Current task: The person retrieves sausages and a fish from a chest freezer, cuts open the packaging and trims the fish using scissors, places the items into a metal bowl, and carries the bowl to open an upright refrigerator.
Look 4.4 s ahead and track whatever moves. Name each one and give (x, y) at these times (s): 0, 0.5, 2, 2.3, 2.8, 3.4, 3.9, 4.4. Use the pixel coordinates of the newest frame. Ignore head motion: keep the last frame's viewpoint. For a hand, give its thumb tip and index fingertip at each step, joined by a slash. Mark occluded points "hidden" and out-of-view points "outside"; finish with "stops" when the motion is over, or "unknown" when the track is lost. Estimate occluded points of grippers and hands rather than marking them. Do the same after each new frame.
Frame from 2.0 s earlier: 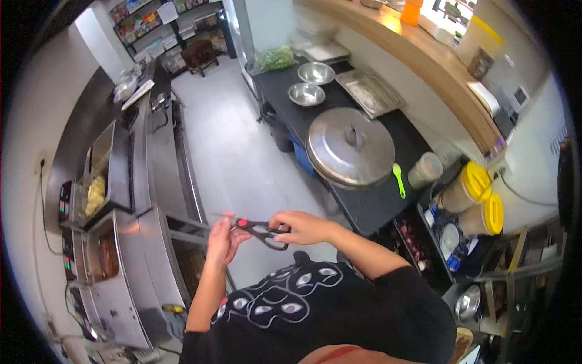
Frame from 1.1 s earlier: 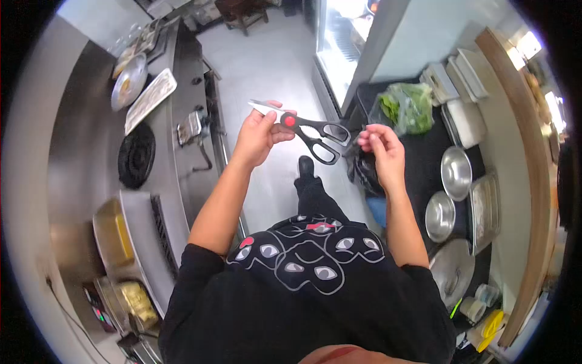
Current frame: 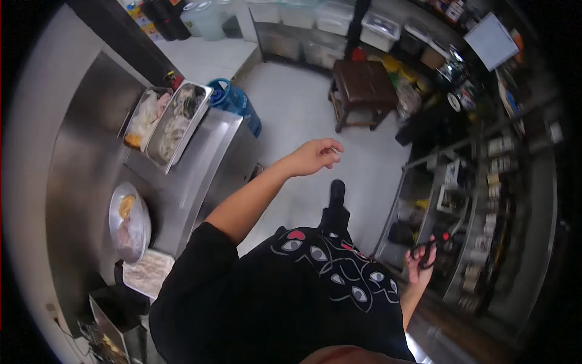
black scissors with red pivot: (440, 239) (339, 12) outside outside outside outside outside outside
left hand: (337, 159)/(341, 153) (237, 45)/(237, 45) (137, 8)/(137, 9) (132, 2)/(132, 3) outside outside (134, 1)/(135, 2) outside
right hand: (436, 248)/(433, 236) (344, 17)/(336, 21) outside outside outside outside outside outside

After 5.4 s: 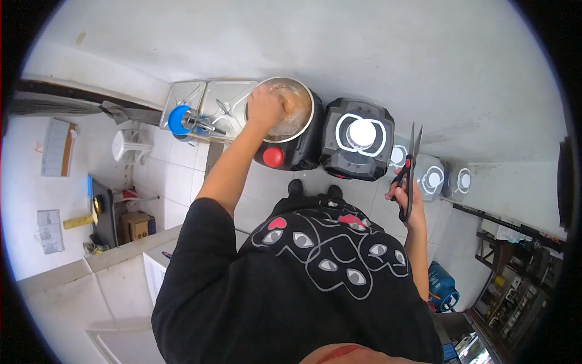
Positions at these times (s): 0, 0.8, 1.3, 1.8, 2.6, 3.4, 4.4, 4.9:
black scissors with red pivot: (408, 167) (400, 163) (383, 167) (358, 148) (312, 109) (289, 131) (270, 119) (312, 110)
clear bag of sausages: (291, 105) (290, 99) (279, 104) (285, 111) (297, 109) (285, 103) stops
pair of linked sausages: hidden hidden hidden hidden hidden (254, 92) (247, 112) (252, 103)
left hand: (286, 110)/(276, 96) (286, 100)/(270, 87) (277, 89)/(261, 88) (278, 112)/(274, 112) (299, 105)/(290, 89) (263, 79)/(265, 87) (252, 108)/(255, 109) (257, 103)/(249, 102)
right hand: (395, 190)/(396, 172) (387, 187)/(390, 169) (364, 189)/(372, 171) (344, 177)/(351, 159) (302, 128)/(316, 120) (289, 147)/(287, 149) (271, 131)/(269, 134) (306, 126)/(305, 125)

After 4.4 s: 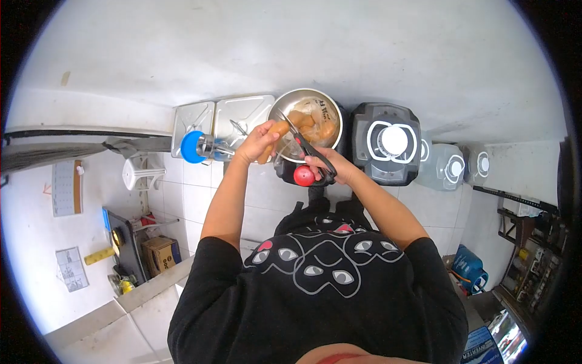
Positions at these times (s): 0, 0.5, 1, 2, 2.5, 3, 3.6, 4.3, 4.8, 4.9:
black scissors with red pivot: (302, 144) (344, 128) (392, 149) (394, 218) (335, 304) (223, 326) (221, 316) stops
clear bag of sausages: (313, 123) (313, 123) (319, 118) (313, 121) (318, 117) (319, 334) (272, 312) (270, 305) (271, 308) (271, 311)
pair of linked sausages: (273, 136) (274, 124) (284, 115) (281, 145) (281, 145) hidden hidden hidden hidden hidden
left hand: (279, 134)/(282, 133) (280, 124)/(271, 123) (322, 128)/(309, 119) (302, 117)/(299, 120) (315, 110)/(318, 105) (319, 336)/(327, 338) (272, 319)/(273, 321) (289, 305)/(296, 303) (296, 305)/(299, 305) (298, 310)/(300, 308)
right hand: (305, 158)/(301, 158) (341, 148)/(338, 145) (385, 168)/(383, 163) (378, 225)/(379, 219) (317, 300)/(326, 297) (228, 320)/(225, 325) (229, 315)/(222, 317) stops

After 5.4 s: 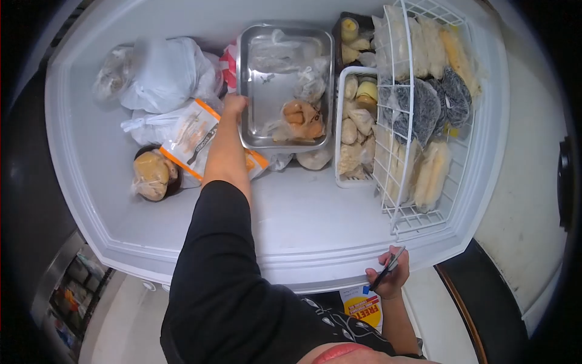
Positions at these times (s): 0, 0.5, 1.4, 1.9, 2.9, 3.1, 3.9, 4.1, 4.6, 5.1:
clear bag of sausages: (302, 119) (308, 113) (318, 117) stops
orange-edged food pouch: (198, 138) (198, 138) (218, 150) (232, 160) (282, 92) stops
large clear plastic bag: hidden hidden hidden hidden (227, 147) (226, 147) (222, 157) (240, 128) (289, 88) (284, 88)
pale frozen fish: hidden hidden hidden hidden (230, 150) (230, 150) (228, 153) (254, 142) (289, 85) (289, 101)
left hand: (247, 103)/(247, 100) (253, 91)/(243, 81) (185, 137)/(179, 128) (220, 172)/(217, 164) (192, 120)/(184, 110) (198, 130)/(191, 121) (222, 156)/(217, 171) (218, 95)/(222, 115) (284, 147)/(283, 151) (251, 106)/(248, 108)

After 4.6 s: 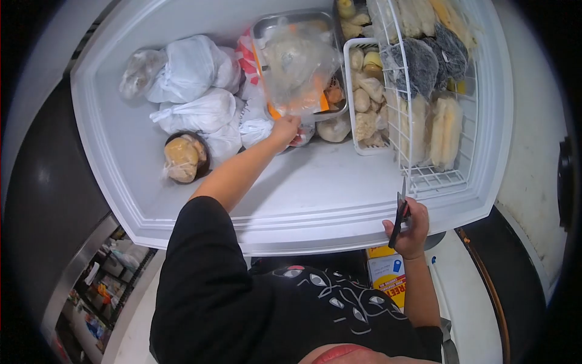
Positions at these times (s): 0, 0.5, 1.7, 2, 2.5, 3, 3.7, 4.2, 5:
large clear plastic bag: (298, 66) (296, 67) (290, 76) stops
pale frozen fish: (293, 59) (292, 70) (292, 70) (292, 70) (298, 69) (296, 68) (299, 70) (305, 69) (310, 70)
left hand: (300, 118)/(300, 123) (267, 88)/(266, 90) (297, 120)/(293, 110) (296, 95)/(286, 82) (303, 89)/(296, 73) (302, 91)/(293, 74) (290, 107)/(285, 97) (297, 100)/(290, 88) (288, 88)/(285, 79)

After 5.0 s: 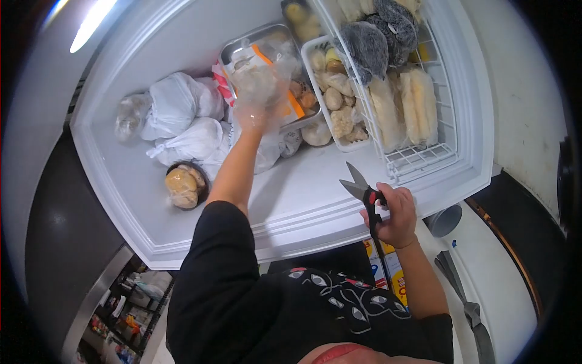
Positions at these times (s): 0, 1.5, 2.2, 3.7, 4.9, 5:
black scissors with red pivot: (370, 197) (368, 191) (371, 192) (284, 114) (228, 257) (205, 310)
large clear plastic bag: (259, 89) (259, 101) (257, 101) (247, 151) (233, 212) (233, 212)
pale frozen fish: (256, 86) (261, 100) (260, 100) (180, 223) outside outside
left hand: (260, 104)/(256, 97) (257, 140)/(253, 135) (256, 127)/(251, 133) (185, 221)/(191, 212) (212, 361)/(206, 343) outside
right hand: (366, 213)/(381, 184) (366, 211)/(382, 186) (367, 211)/(383, 186) (276, 132)/(279, 126) (238, 277)/(240, 258) (217, 322)/(218, 309)

